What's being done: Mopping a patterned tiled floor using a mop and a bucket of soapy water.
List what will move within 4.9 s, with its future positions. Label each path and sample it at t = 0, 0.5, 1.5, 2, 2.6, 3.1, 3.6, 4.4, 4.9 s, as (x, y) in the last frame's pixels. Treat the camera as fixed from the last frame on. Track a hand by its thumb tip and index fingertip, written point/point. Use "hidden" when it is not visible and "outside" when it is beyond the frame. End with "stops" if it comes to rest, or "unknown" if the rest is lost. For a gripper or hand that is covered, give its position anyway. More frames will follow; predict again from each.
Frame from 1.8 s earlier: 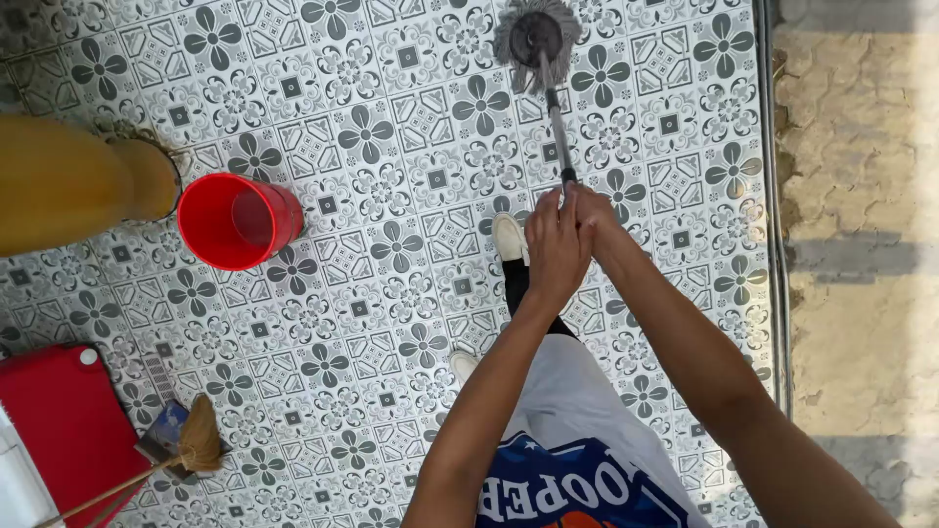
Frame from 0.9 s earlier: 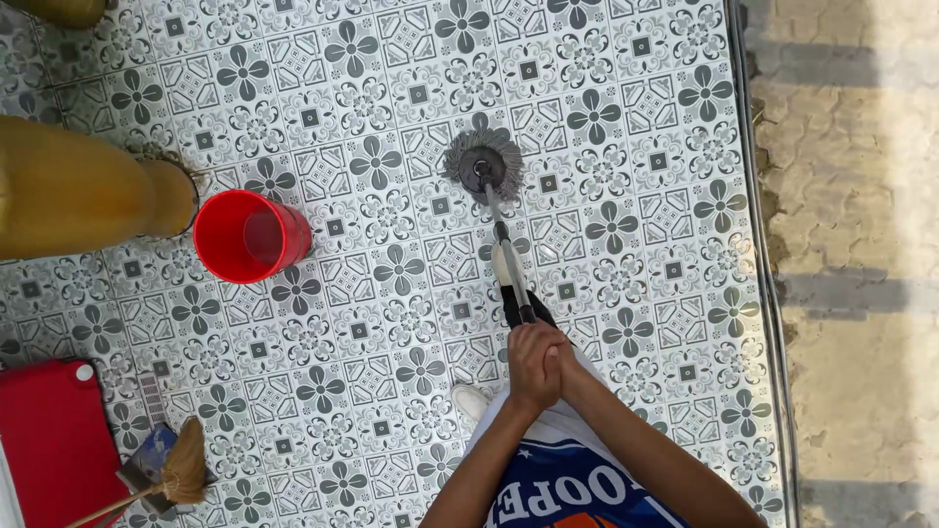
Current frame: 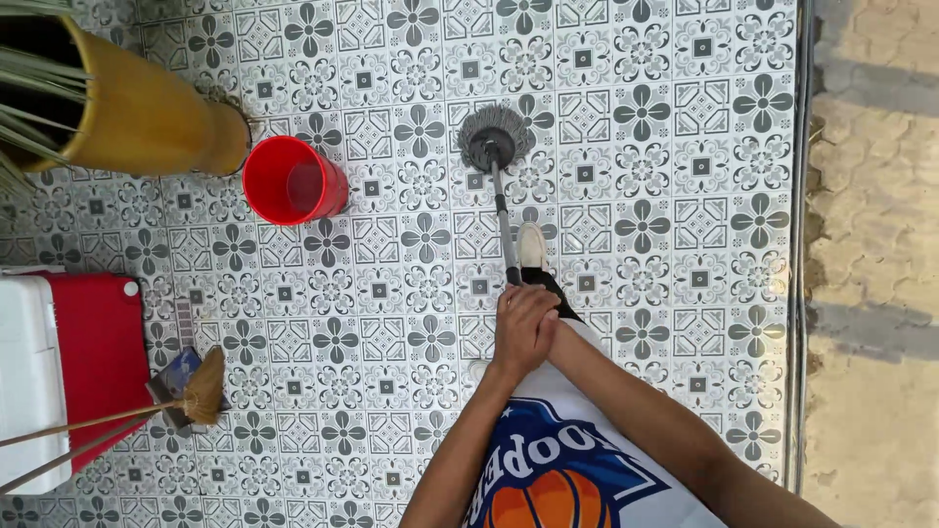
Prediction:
grey round-head mop with metal handle: (502, 205) (472, 89) (443, 128) (411, 80) (435, 150) (340, 102) (371, 189) (335, 154) (261, 111)
left hand: (558, 310)/(563, 300) (530, 151)/(516, 139) (503, 169)/(519, 163) (418, 150)/(409, 152) (508, 172)/(524, 168) (387, 138)/(381, 151) (451, 226)/(467, 238) (411, 169)/(414, 181) (289, 181)/(296, 192)
right hand: (533, 258)/(536, 257) (522, 149)/(526, 147) (469, 116)/(473, 109) (436, 121)/(440, 115) (518, 205)/(515, 198) (411, 162)/(404, 151) (452, 232)/(443, 207) (421, 185)/(424, 159) (321, 157)/(343, 138)

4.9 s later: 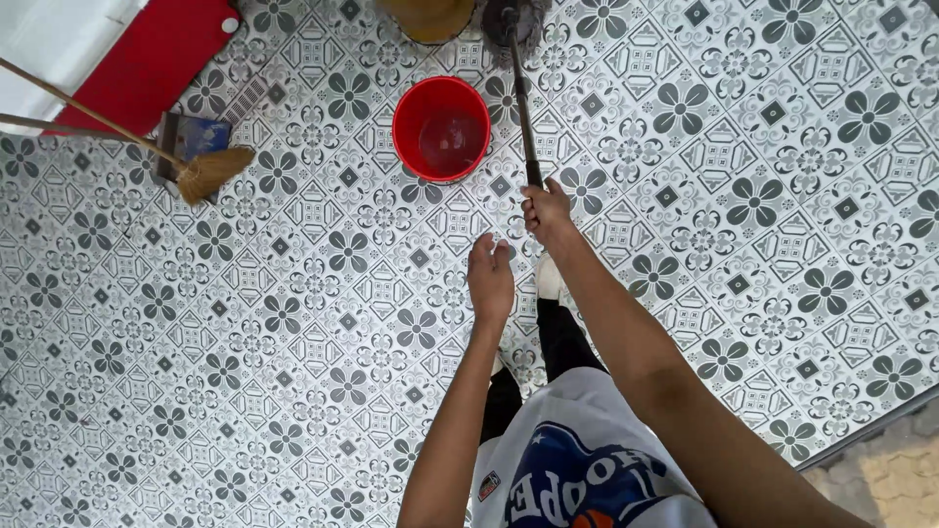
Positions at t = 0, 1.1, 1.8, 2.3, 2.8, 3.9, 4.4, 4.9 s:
grey round-head mop with metal handle: (522, 94) (579, 5) (516, 222) (589, 116) (448, 253) (520, 283) (451, 220) (400, 247)
left hand: (502, 241)/(491, 235) (514, 95)/(491, 63) (489, 354)/(507, 341) (522, 188)/(520, 156) (398, 371)/(404, 374) (524, 214)/(525, 236) (455, 225)/(457, 227) (424, 214)/(428, 215)
right hand: (523, 187)/(550, 180) (580, 62)/(582, 60) (491, 272)/(502, 268) (571, 162)/(572, 160) (407, 331)/(425, 329) (493, 347)/(506, 337) (415, 421)/(433, 409) (373, 262)/(375, 260)

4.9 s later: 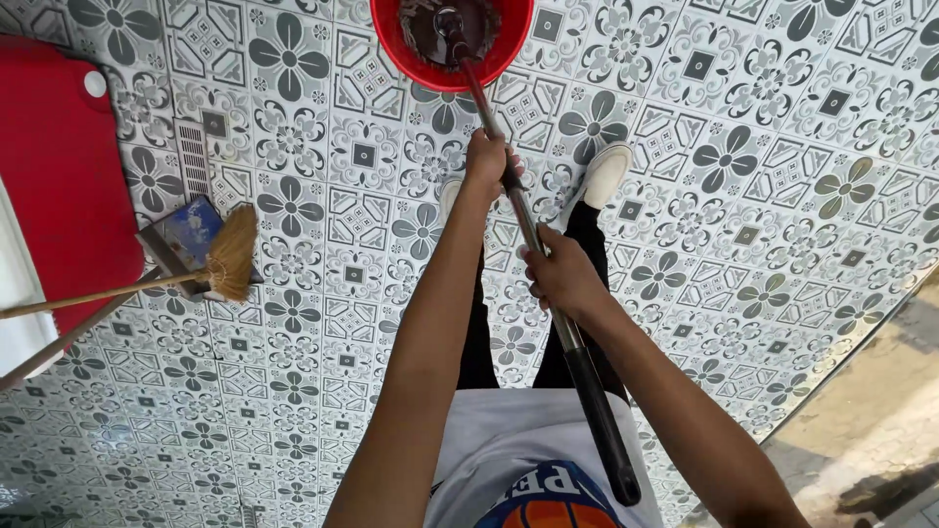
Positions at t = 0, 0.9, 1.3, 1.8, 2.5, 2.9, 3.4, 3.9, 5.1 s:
grey round-head mop with metal handle: (516, 198) (482, 343) (505, 321) (504, 343) (484, 350) (485, 340) (487, 336) (493, 302) (467, 263)
left hand: (497, 133)/(499, 131) (471, 290)/(478, 304) (471, 279)/(485, 287) (394, 249)/(406, 252) (378, 232)/(394, 224) (360, 227)/(362, 212) (369, 216)/(380, 220) (356, 221)/(394, 203) (385, 225)/(399, 222)
right hand: (530, 251)/(523, 243) (504, 424)/(506, 388) (518, 352)/(534, 339) (457, 277)/(467, 282) (498, 394)/(509, 406) (493, 376)/(510, 389) (442, 273)/(445, 293) (477, 308)/(500, 306) (457, 272)/(481, 277)

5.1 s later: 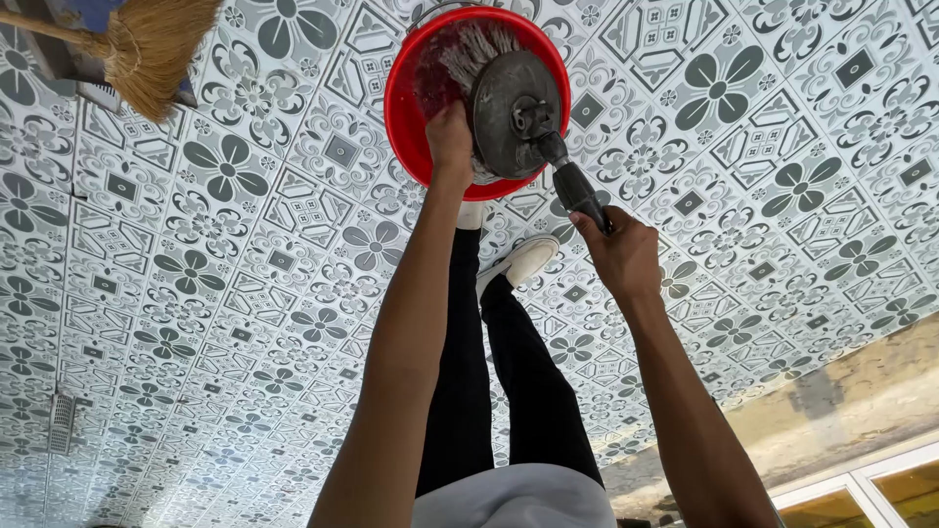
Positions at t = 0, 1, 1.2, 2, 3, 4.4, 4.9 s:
grey round-head mop with metal handle: (587, 208) (594, 225) (591, 224) (588, 226) (586, 229) (482, 325) (512, 259)
red plastic bucket: (458, 91) (458, 91) (458, 91) (458, 91) (458, 91) (307, 229) (262, 309)
left hand: (456, 106)/(472, 111) (393, 59)/(441, 47) (457, 63)/(458, 77) (468, 82)/(478, 97) (462, 65)/(485, 100) (350, 271)/(348, 273) (526, 322)/(539, 319)
right hand: (573, 216)/(591, 233) (582, 241)/(598, 234) (577, 236)/(596, 231) (576, 241)/(594, 248) (573, 244)/(584, 247) (474, 340)/(473, 327) (486, 209)/(496, 186)

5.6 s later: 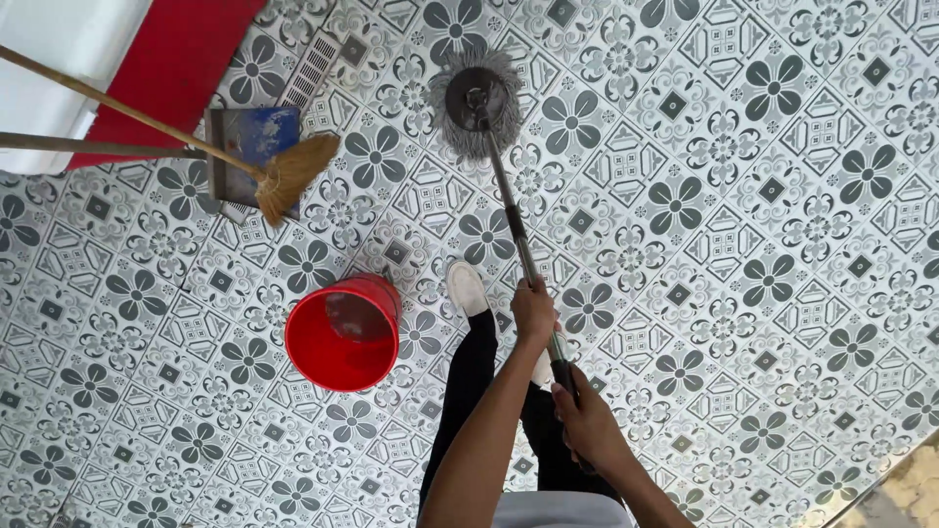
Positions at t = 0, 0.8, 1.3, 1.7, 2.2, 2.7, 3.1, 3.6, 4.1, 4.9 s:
grey round-head mop with metal handle: (515, 223) (521, 271) (544, 205) (532, 93) (544, 350) (578, 122) (542, 312) (575, 296) (631, 239) (684, 219)
left hand: (542, 268)/(550, 280) (554, 368)/(542, 359) (584, 301)/(561, 300) (533, 234)/(535, 256) (565, 466)/(551, 459) (544, 209)/(526, 209) (526, 425)/(511, 423) (543, 413)/(519, 408) (554, 345)/(535, 334) (622, 312)/(593, 295)
right hand: (559, 380)/(559, 365) (562, 440)/(554, 410) (585, 340)/(567, 337) (554, 240)/(545, 229) (568, 519)/(560, 486) (565, 248)/(565, 238) (530, 431)/(522, 425) (548, 411)/(541, 401) (590, 366)/(582, 362) (608, 308)/(601, 298)

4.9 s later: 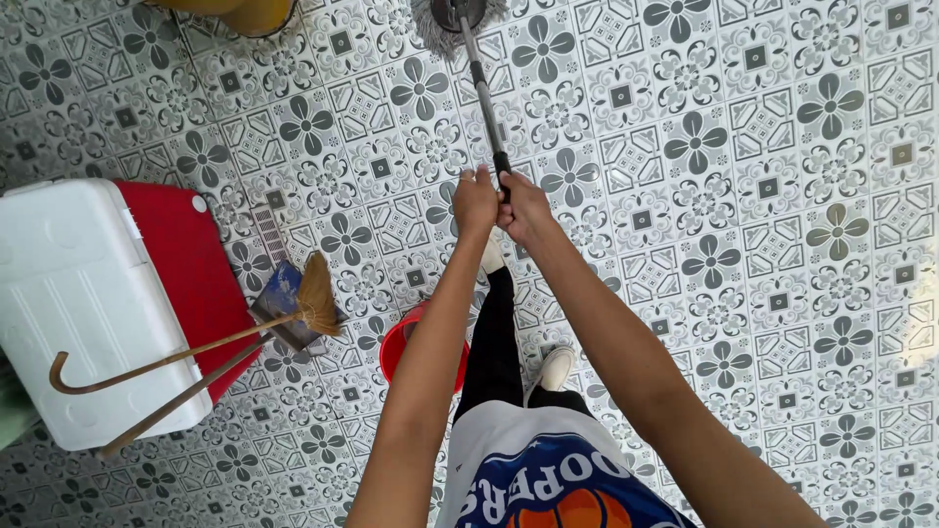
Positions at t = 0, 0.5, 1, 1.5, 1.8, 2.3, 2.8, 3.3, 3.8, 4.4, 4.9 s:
grey round-head mop with metal handle: (478, 75) (531, 206) (527, 135) (542, 13) (576, 125) outside (692, 124) (712, 23) outside (792, 75) outside
left hand: (484, 168)/(479, 176) (559, 296)/(547, 296) (530, 210)/(527, 212) (533, 149)/(524, 165) (601, 238)/(601, 244) (613, 64)/(592, 81) (728, 239)/(701, 251) (742, 133)/(723, 158) (761, 169)/(731, 178) (772, 189)/(762, 198) (849, 19)/(804, 36)
right hand: (506, 173)/(503, 172) (571, 320)/(566, 325) (549, 244)/(539, 250) (588, 153)/(580, 156) (616, 252)/(596, 258) (653, 48)/(640, 59) (734, 219)/(715, 222) (717, 139)/(705, 146) (787, 131)/(775, 139) (819, 165)/(803, 168) (841, 25)/(826, 34)

